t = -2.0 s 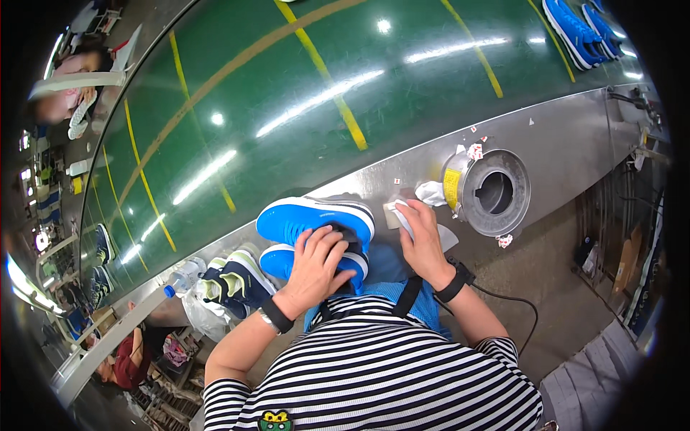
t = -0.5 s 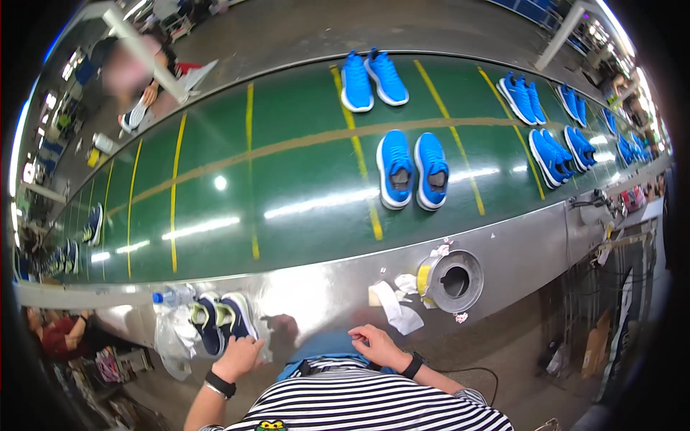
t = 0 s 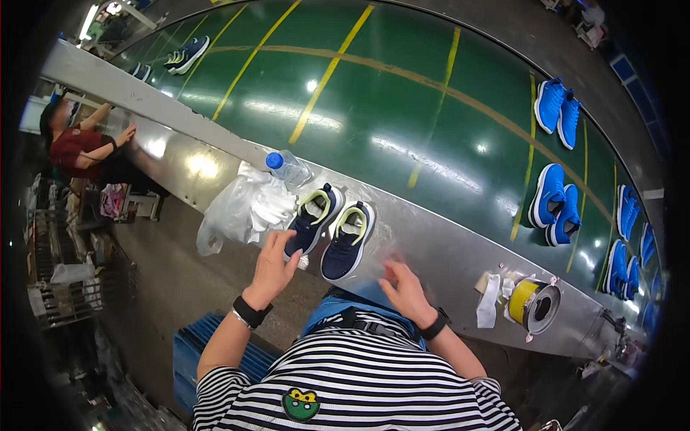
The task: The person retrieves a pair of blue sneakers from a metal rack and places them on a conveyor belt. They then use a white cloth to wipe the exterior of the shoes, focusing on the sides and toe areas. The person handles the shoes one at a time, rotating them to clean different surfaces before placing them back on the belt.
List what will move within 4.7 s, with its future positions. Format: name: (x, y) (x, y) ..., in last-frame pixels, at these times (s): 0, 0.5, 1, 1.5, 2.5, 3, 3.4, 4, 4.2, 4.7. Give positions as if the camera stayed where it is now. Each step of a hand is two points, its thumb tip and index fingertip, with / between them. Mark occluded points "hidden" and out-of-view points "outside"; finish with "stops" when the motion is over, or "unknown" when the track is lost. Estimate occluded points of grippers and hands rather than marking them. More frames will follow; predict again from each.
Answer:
navy sneaker with lime lining: (347, 241) (367, 244) (406, 265) (407, 270) (404, 264) (412, 263) (408, 270) stops
white cloth: (488, 301) (488, 301) (488, 301) (488, 301) (488, 301) (491, 280) (450, 275) (384, 249) (384, 249) (377, 255)
left hand: (302, 253)/(299, 234) (374, 244)/(369, 205) (405, 268)/(411, 233) (411, 273)/(418, 238) (405, 262)/(406, 229) (411, 263)/(414, 222) (444, 275)/(446, 266) (364, 247)/(372, 233) (296, 202)/(270, 175) (301, 174)/(286, 145)
right hand: (383, 280)/(387, 263) (394, 257)/(400, 245) (431, 264)/(438, 252) (434, 254)/(431, 243) (496, 264)/(500, 263) (487, 286)/(492, 284) (454, 282)/(458, 279) (391, 249)/(391, 238) (399, 243)/(398, 238) (397, 243)/(394, 238)

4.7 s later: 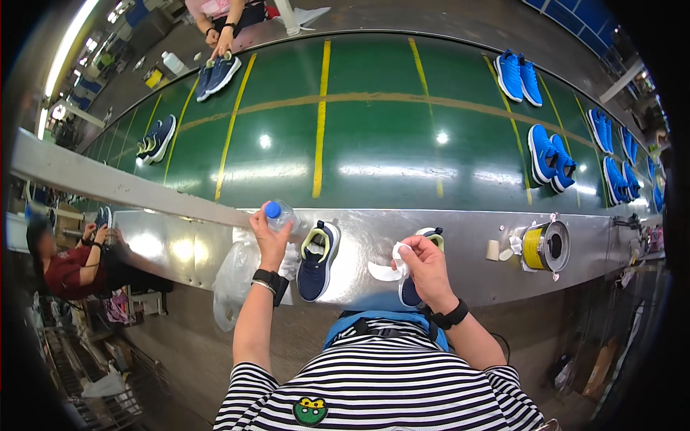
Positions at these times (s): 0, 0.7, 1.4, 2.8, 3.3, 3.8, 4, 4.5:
white cloth: (390, 265) (447, 239) (510, 240) (455, 241) (443, 233) (441, 229) (440, 228) (443, 234)
clear bottle with blue cap: (279, 217) (395, 190) (365, 181) (276, 223) stops
left hand: (294, 223)/(271, 202) (388, 215)/(425, 204) (354, 193)/(361, 160) (411, 251)/(400, 237) (409, 258)/(403, 241) (417, 253)/(410, 237) stops
right hand: (403, 248)/(399, 245) (427, 227)/(423, 224) (491, 229)/(487, 227) (438, 249)/(437, 246) (428, 243)/(430, 240) stops

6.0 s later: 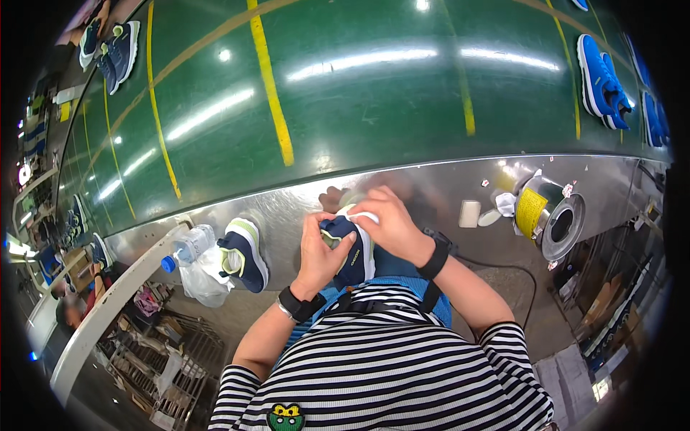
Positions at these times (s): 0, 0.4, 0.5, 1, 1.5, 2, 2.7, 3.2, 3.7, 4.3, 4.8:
navy sneaker with lime lining: (351, 249) (350, 247) (350, 248) (350, 249) (352, 248) (352, 246) (351, 247) (342, 249) (313, 265) (305, 270) (361, 213)
navy sneaker with lime lining: (245, 254) (245, 254) (245, 254) (245, 254) (245, 254) (245, 254) (245, 254) (245, 254) (247, 256) (287, 228) (348, 157)
white cloth: (362, 217) (387, 230) (386, 237) (370, 228) (372, 233) (372, 210) (388, 204) (431, 228) (438, 228) stops
left hand: (349, 235)/(330, 216) (348, 232)/(328, 215) (347, 231)/(327, 214) (347, 228)/(327, 213) (348, 229)/(328, 214) (348, 230)/(329, 215) (346, 229)/(327, 213) (348, 244)/(326, 222) (254, 266)/(226, 255) (287, 247)/(265, 206) (275, 244)/(261, 222)
right hand: (358, 218)/(354, 214) (371, 253)/(369, 247) (372, 249)/(372, 243) (356, 231)/(364, 224) (360, 232)/(367, 227) (360, 210)/(363, 207) (366, 227)/(365, 223) (435, 218)/(435, 202) (363, 258)/(344, 238) (343, 258)/(316, 243) (394, 191)/(398, 184)

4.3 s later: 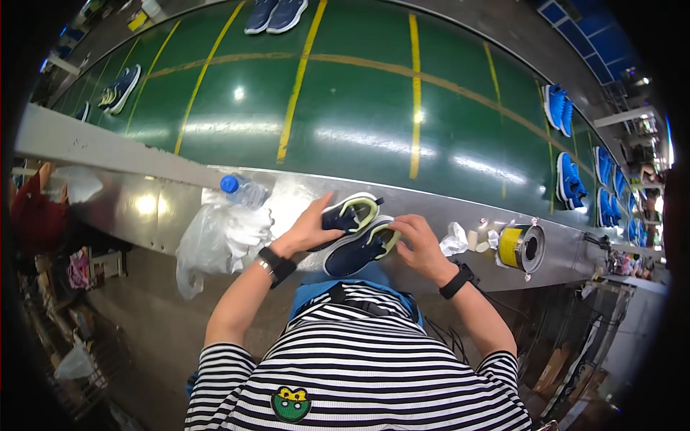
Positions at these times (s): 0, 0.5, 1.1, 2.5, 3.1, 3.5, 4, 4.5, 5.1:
navy sneaker with lime lining: (361, 249) (405, 221) (495, 148) stops
navy sneaker with lime lining: (343, 218) (408, 179) (515, 157) stops
navy sneaker with lime lining: hidden hidden (118, 84) (118, 84) (129, 84) (118, 112) (127, 238) (319, 222) (334, 228)
navy sneaker with lime lining: hidden hidden (129, 82) (129, 82) (144, 86) (127, 113) (122, 264) (357, 266) (372, 244)
left hand: (337, 234)/(328, 194) (327, 228)/(317, 207) (316, 291)/(307, 279) (128, 172)/(126, 154) (136, 112)/(135, 101) (118, 144)/(120, 132) (112, 272)/(120, 251) (308, 294)/(308, 274) (322, 260)/(316, 223)
right hand: (395, 246)/(385, 222) (431, 210)/(433, 207) (493, 114)/(493, 108) (93, 124)/(176, 24) (63, 180)/(102, 125) (70, 139)/(113, 92) (75, 158)/(81, 100) (350, 294)/(386, 271) (360, 269)/(386, 249)

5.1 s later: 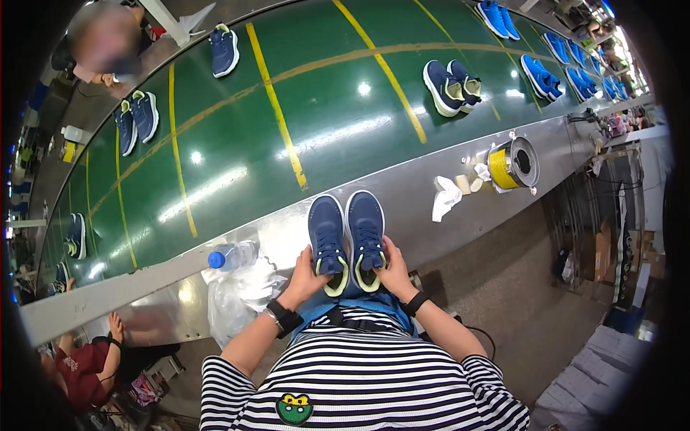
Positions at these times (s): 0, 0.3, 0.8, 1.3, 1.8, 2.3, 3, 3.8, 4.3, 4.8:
navy sneaker with lime lining: (328, 242) (324, 235) (323, 227) stops
navy sneaker with lime lining: (367, 240) (366, 227) (367, 224) (366, 212) (360, 216) (361, 213) (359, 213) (371, 224) (368, 227) (365, 227)
small oval rubber eraser: (477, 184) (477, 184) (474, 189) (455, 183) (351, 178) (366, 187) (357, 183) (402, 190) (388, 195) (373, 194)
left hand: (331, 276)/(310, 247) (328, 268)/(309, 236) (334, 255)/(332, 223) (381, 245)/(365, 209) (383, 240)/(370, 209) (383, 241)/(371, 210) (383, 240)/(370, 209) (386, 240)/(382, 209) (386, 231)/(380, 207) (385, 230)/(379, 207)
right hand: (370, 266)/(385, 236) (374, 262)/(380, 231) (475, 199)/(475, 187) (449, 192)/(448, 190) (356, 188)/(361, 185) (364, 190)/(374, 192) (359, 191)/(369, 192) (401, 192)/(404, 196) (387, 198)/(397, 197) (381, 199)/(390, 198)

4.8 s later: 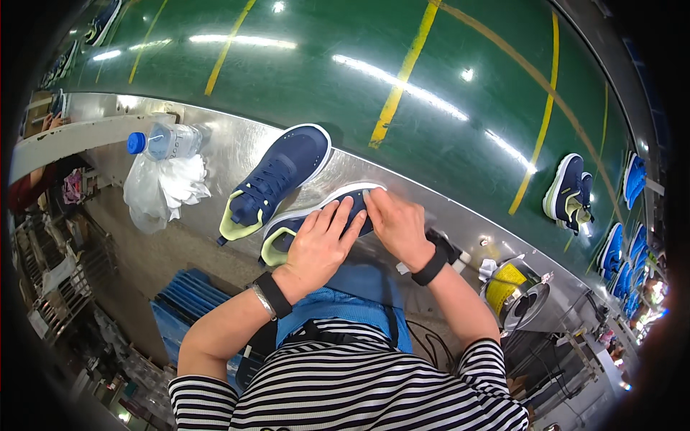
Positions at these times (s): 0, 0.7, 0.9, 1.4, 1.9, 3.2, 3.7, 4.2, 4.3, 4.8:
navy sneaker with lime lining: (323, 221) (325, 223) (327, 220) (326, 222) (327, 223) (339, 209) stops
small oval rubber eraser: (367, 194) (372, 203) (373, 208) (377, 214) (382, 207) (364, 193) (362, 201) (350, 179) (355, 191) (350, 189)
left hand: (343, 241)/(360, 212) (339, 241)/(361, 212) (338, 241)/(360, 212) (341, 239)/(359, 212) (339, 238)/(359, 210) (340, 267)/(348, 215) stops
right hand: (371, 204)/(382, 212) (373, 212)/(383, 221) (373, 213)/(382, 221) (373, 213)/(378, 224) (378, 203)/(380, 210) (360, 195)/(366, 203) (359, 202)/(367, 209) (350, 195)/(358, 195) (355, 200)/(365, 203) (351, 198)/(359, 198)

